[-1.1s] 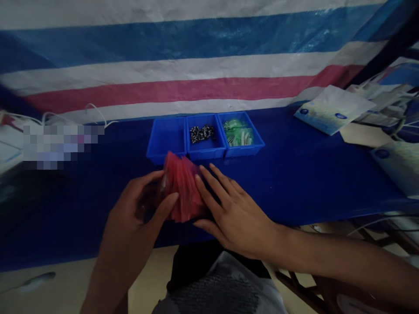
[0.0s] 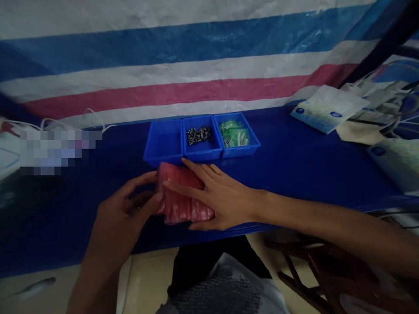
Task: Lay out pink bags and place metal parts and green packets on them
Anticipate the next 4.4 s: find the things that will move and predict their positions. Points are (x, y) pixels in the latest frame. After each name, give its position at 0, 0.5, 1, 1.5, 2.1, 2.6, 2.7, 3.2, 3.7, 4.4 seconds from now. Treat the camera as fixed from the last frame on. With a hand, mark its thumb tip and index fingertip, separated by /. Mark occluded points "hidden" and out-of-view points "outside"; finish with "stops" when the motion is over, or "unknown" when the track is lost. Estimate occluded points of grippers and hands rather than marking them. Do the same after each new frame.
stack of pink plastic bags: (183, 195) (188, 194) (193, 187) (202, 187) (208, 185) (207, 184) (208, 183) (210, 181) (212, 179) (200, 183)
left hand: (167, 190)/(156, 175) (182, 211)/(181, 188) (217, 209)/(222, 192) (213, 210)/(220, 196) (181, 212)/(180, 189) (166, 190)/(154, 182) (164, 193)/(147, 175) (166, 191)/(149, 170) (166, 199)/(165, 171) (189, 210)/(193, 178)
right hand: (188, 231)/(166, 183) (201, 236)/(182, 179) (235, 203)/(225, 178) (237, 204)/(224, 175) (200, 214)/(187, 184) (185, 212)/(169, 186) (188, 209)/(174, 187) (178, 214)/(164, 190) (192, 213)/(177, 186) (226, 199)/(207, 179)

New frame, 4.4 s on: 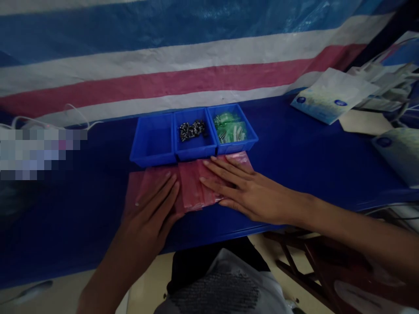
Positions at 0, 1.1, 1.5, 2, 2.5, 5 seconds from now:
stack of pink plastic bags: (192, 185) (195, 180) (197, 180) (201, 179) (200, 179) (203, 180)
left hand: (181, 215)/(183, 181) (172, 206)/(171, 186) (167, 210)/(170, 183) (170, 206)/(166, 175) (194, 197)/(197, 169) (182, 154)/(181, 148)
right hand: (221, 200)/(200, 179) (196, 204)/(181, 182) (190, 203)/(177, 186) (249, 191)/(231, 179) (212, 206)/(206, 181) unknown

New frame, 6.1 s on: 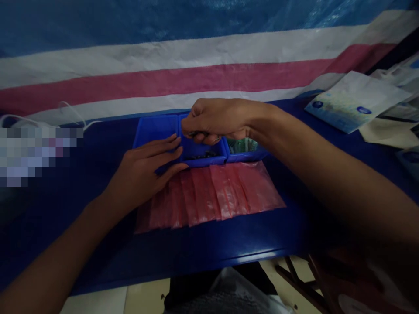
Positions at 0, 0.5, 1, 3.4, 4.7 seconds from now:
pile of small metal parts: (198, 135) (196, 194) (200, 185) stops
right hand: (179, 133)/(200, 142) (200, 196)/(201, 198) (223, 203)/(209, 194) (173, 160)/(162, 143) (179, 157)/(195, 153)

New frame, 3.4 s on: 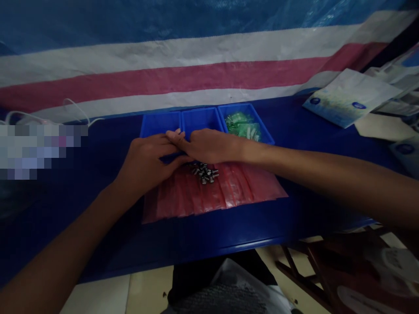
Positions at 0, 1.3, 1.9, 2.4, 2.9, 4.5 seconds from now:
right hand: (177, 152)/(165, 138) (184, 147)/(198, 146) (164, 159)/(198, 168) (170, 150)/(196, 163) (178, 151)/(162, 134) (178, 150)/(180, 150)

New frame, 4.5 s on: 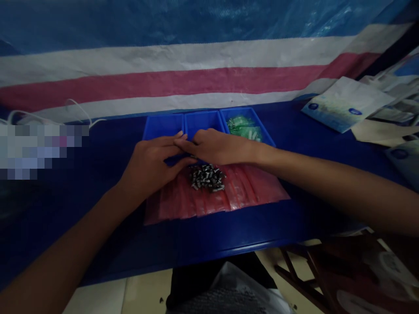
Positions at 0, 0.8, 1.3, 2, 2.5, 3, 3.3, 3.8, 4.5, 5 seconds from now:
green packet: hidden hidden hidden hidden hidden hidden (240, 126) (155, 195) (165, 192) (167, 189)
green packet: hidden hidden hidden hidden hidden hidden (242, 123) (164, 185) (194, 163) (202, 180)
left hand: (194, 157)/(191, 150) (192, 158)/(192, 151) (192, 161)/(192, 152) (190, 163)/(194, 143) (190, 162)/(193, 150) (192, 162)/(195, 153) (185, 152)/(188, 140) (138, 208)/(132, 188) (154, 232)/(169, 211) (163, 227)/(175, 207)
right hand: (181, 152)/(182, 152) (183, 156)/(205, 163) (180, 139)/(198, 141) (218, 155)/(216, 146) (239, 133)/(232, 119) (243, 143)/(225, 123) (241, 125)/(227, 119) (160, 194)/(144, 197) (199, 197)/(181, 188) (206, 182)/(199, 168)

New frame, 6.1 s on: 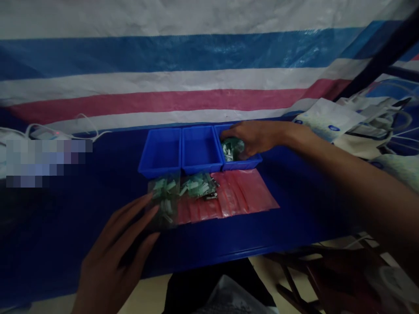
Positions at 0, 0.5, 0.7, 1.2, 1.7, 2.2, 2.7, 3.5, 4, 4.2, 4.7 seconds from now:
green packet: (226, 151) (222, 158) (203, 199) (208, 202) (218, 199) (223, 205) (218, 218) (217, 214) stops
green packet: hidden (229, 159) (201, 187) (206, 181) (229, 184) (238, 183) (229, 183) (237, 180) (237, 180) (237, 180) hidden
green packet: hidden hidden (233, 148) (233, 148) (233, 148) (233, 148) (233, 148) (233, 148) (230, 148) (231, 143) (198, 185)
left hand: (148, 229)/(160, 207) (155, 219)/(163, 199) (174, 215)/(175, 186) (193, 215)/(201, 193) (208, 214)/(212, 191) (196, 210)/(208, 187) (210, 228)/(224, 212) (176, 201)/(183, 171) (195, 166)/(193, 160) (194, 165)/(194, 159) (178, 210)/(173, 170)

